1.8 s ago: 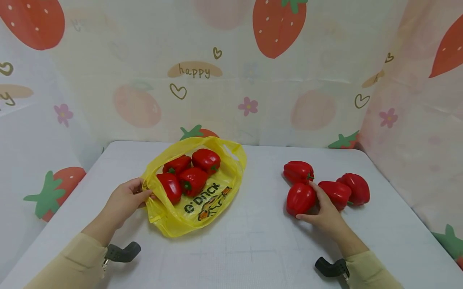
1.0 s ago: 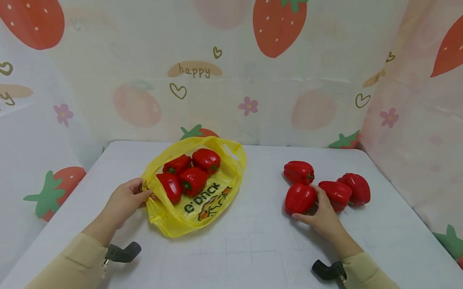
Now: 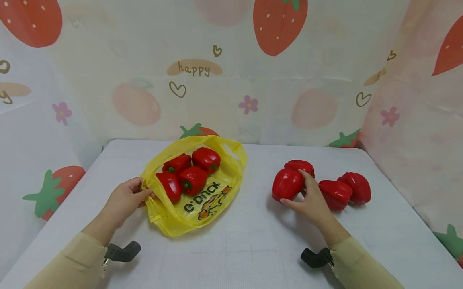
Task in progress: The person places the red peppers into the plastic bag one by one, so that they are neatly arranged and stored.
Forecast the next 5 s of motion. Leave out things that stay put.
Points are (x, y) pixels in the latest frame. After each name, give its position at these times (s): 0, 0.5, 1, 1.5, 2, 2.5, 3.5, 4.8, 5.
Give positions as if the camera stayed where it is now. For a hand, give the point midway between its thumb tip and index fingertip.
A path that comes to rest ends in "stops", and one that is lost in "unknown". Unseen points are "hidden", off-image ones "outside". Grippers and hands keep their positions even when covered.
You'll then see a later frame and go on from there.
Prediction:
red bell pepper: (288, 185) (262, 172) (236, 170) (225, 170) (223, 173) (223, 173) stops
right hand: (283, 183) (259, 171) (234, 167) (224, 167) (222, 168) (223, 169) (220, 170) (259, 153) (271, 152)

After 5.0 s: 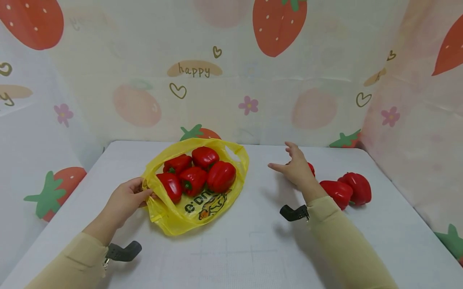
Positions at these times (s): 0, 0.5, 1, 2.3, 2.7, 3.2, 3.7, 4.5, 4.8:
red bell pepper: (310, 169) (310, 169) (297, 175) (283, 182) (283, 182) (278, 184) stops
right hand: (271, 152) (290, 156) (291, 167) (282, 172) (280, 172) (276, 176) stops

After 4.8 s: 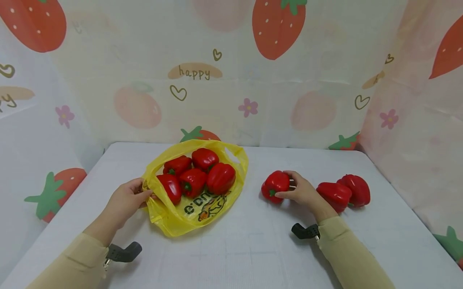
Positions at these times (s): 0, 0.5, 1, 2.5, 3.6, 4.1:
red bell pepper: (276, 186) (267, 182) (248, 183) (198, 200) (197, 204) (196, 205)
right hand: (274, 180) (265, 176) (248, 176) (199, 191) (198, 197) (202, 193)

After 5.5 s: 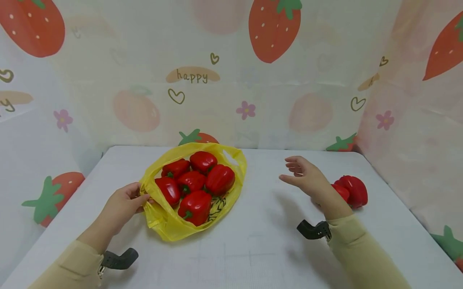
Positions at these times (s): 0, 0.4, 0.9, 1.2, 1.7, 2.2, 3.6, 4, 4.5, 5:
red bell pepper: (339, 193) (339, 193) (339, 193) (339, 193) (331, 198) (326, 201) (305, 202) (303, 202) (298, 204) (297, 205)
right hand: (276, 167) (301, 168) (321, 173) (327, 178) (327, 186) (323, 193) (301, 194) (297, 193) (296, 195) (294, 197)

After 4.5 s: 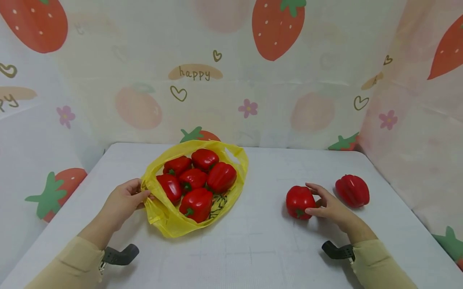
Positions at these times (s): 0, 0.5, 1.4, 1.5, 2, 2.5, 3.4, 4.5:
red bell pepper: (300, 202) (298, 204) (261, 171) (257, 167) (234, 156) (217, 150) (209, 158) (205, 160)
right hand: (298, 194) (295, 196) (260, 166) (256, 163) (235, 150) (219, 148) (211, 154) (216, 149)

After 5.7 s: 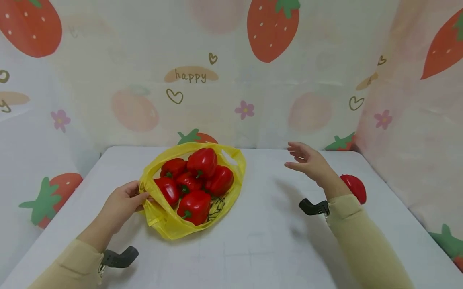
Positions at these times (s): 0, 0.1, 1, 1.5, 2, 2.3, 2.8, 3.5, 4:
red bell pepper: (354, 187) (354, 187) (354, 187) (349, 191) (346, 194) (345, 195) (346, 195) (345, 194) (340, 192)
right hand: (280, 154) (286, 155) (337, 170) (339, 179) (337, 185) (337, 189) (336, 190) (336, 191) (332, 190)

